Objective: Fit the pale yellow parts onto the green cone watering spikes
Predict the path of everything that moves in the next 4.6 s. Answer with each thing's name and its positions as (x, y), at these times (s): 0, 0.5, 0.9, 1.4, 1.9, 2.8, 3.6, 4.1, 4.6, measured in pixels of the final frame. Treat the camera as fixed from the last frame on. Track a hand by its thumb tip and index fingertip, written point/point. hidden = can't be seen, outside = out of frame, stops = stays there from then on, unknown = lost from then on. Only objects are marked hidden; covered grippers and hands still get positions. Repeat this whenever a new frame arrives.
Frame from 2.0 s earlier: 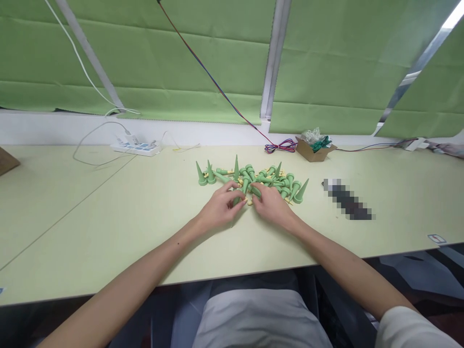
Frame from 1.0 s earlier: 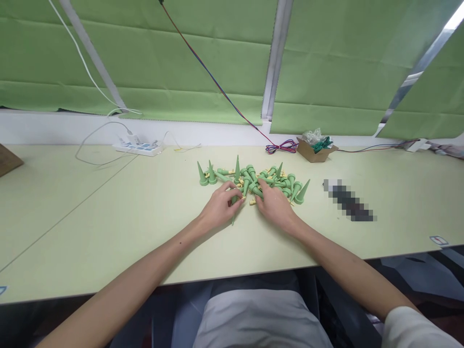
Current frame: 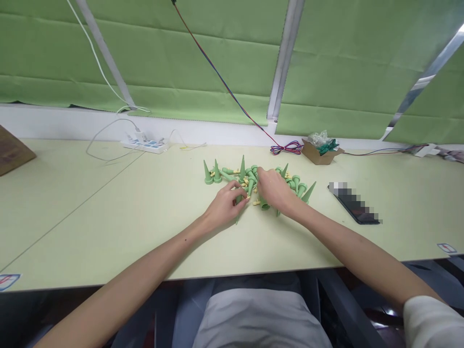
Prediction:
pale yellow valve part: hidden (295, 204) (295, 204) (295, 204) (295, 204) (295, 204) (292, 200) (291, 197) (256, 192)
left hand: (248, 199)/(248, 202) (249, 199)/(248, 202) (250, 201)/(250, 204) (251, 202)/(250, 204) (251, 202)/(249, 204) (250, 201)/(249, 203) (247, 202)/(247, 205) (245, 198)/(246, 198) (241, 192)/(243, 195)

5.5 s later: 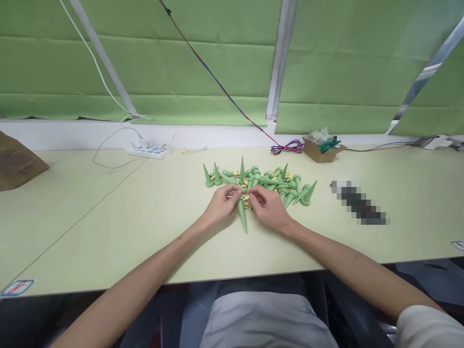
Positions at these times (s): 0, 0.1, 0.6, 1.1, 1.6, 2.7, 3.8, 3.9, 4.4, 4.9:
green cone watering spike: (242, 214) (242, 213) (243, 209) (243, 208) (239, 206) (238, 204) (240, 208) (240, 208) (241, 206) (244, 193)
left hand: (246, 190)/(244, 196) (246, 189)/(244, 196) (246, 189)/(244, 192) (244, 188)/(243, 192) (244, 185)/(242, 190) (242, 186)/(242, 187) (246, 187)/(245, 191) (246, 188)/(246, 191) (247, 187)/(246, 187) (240, 181)/(234, 203)
right hand: (250, 197)/(246, 198) (250, 196)/(246, 197) (247, 197)/(244, 197) (246, 199)/(244, 199) (249, 195)/(247, 199) (249, 194)/(249, 200) (249, 194)/(253, 204) (249, 194)/(256, 205) (252, 191)/(258, 206) (256, 188)/(257, 196)

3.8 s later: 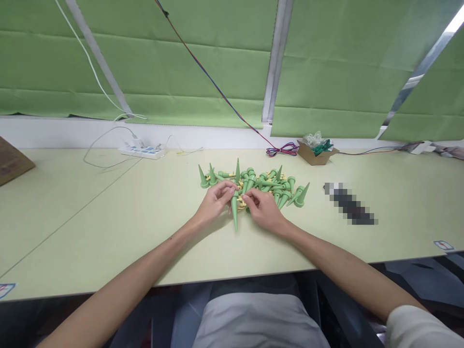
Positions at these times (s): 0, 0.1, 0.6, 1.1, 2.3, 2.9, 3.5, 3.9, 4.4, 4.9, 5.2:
green cone watering spike: (235, 209) (235, 209) (236, 207) (239, 194) (239, 190) (237, 192) (239, 193) (241, 192) (239, 201) (238, 194) (239, 196)
pale yellow valve part: (241, 197) (241, 197) (242, 197) (247, 193) (246, 197) (243, 196) (245, 194) (247, 190) (244, 192) (245, 195) (246, 196)
left hand: (240, 188)/(240, 192) (241, 189)/(241, 193) (242, 188)/(241, 189) (235, 182)/(229, 204) (246, 198)/(241, 204) (243, 192)/(236, 203) (243, 197)/(244, 197) (239, 192)/(236, 191) (241, 187)/(241, 203) (246, 202)/(238, 199) (245, 200)/(242, 195)
right hand: (243, 196)/(248, 205) (243, 195)/(250, 206) (246, 192)/(252, 207) (251, 190)/(251, 197) (248, 189)/(255, 205) (245, 192)/(254, 205) (248, 190)/(254, 206) (251, 187)/(252, 202) (248, 189)/(248, 202) stops

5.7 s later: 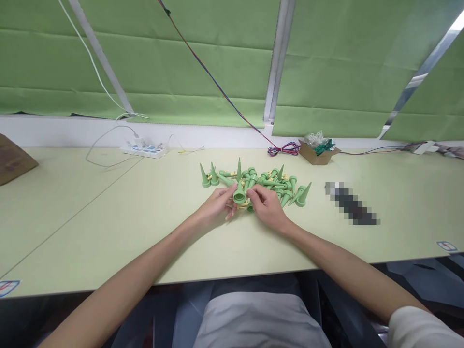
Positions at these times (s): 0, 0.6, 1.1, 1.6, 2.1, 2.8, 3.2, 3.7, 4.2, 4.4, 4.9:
green cone watering spike: (240, 194) (239, 195) (241, 198) (242, 197) (244, 192) (247, 206) (246, 197) stops
left hand: (240, 184)/(235, 203) (246, 199)/(246, 204) (247, 204)/(245, 208) (245, 201)/(248, 198) (240, 186)/(238, 205) (248, 200)/(241, 209) (247, 204)/(243, 204) (238, 200)/(244, 193) (244, 188)/(245, 205) (246, 192)/(242, 203) (249, 204)/(244, 206)

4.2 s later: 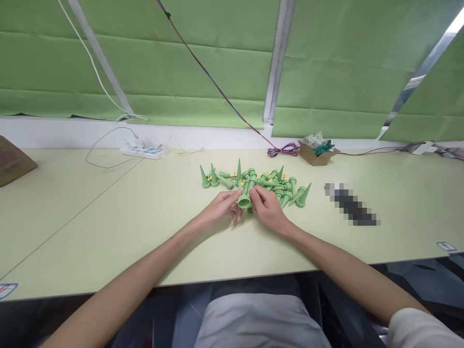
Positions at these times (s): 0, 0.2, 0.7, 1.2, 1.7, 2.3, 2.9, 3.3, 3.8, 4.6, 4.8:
left hand: (244, 189)/(246, 206) (246, 193)/(243, 204) (249, 204)/(244, 207) (245, 199)/(246, 190) (243, 187)/(242, 205) (249, 198)/(238, 203) (245, 203)/(248, 198) (243, 203)/(244, 188) (246, 192)/(245, 203) (248, 203)/(245, 206) (249, 200)/(246, 194)

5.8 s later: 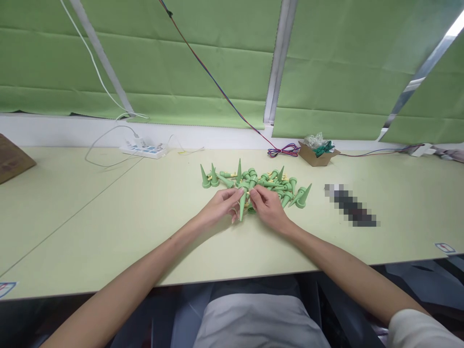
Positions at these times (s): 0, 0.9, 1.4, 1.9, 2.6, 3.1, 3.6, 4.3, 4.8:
green cone watering spike: (242, 202) (245, 197) (244, 198) (242, 199) (244, 196) (243, 196) (246, 191) (245, 203) (245, 198)
left hand: (246, 190)/(244, 205) (248, 203)/(245, 199) (240, 202)/(241, 197) (245, 189)/(246, 199) (249, 203)/(240, 205) (247, 199)/(241, 193) (246, 190)/(246, 205) (246, 196)/(242, 208) (251, 207)/(243, 205)

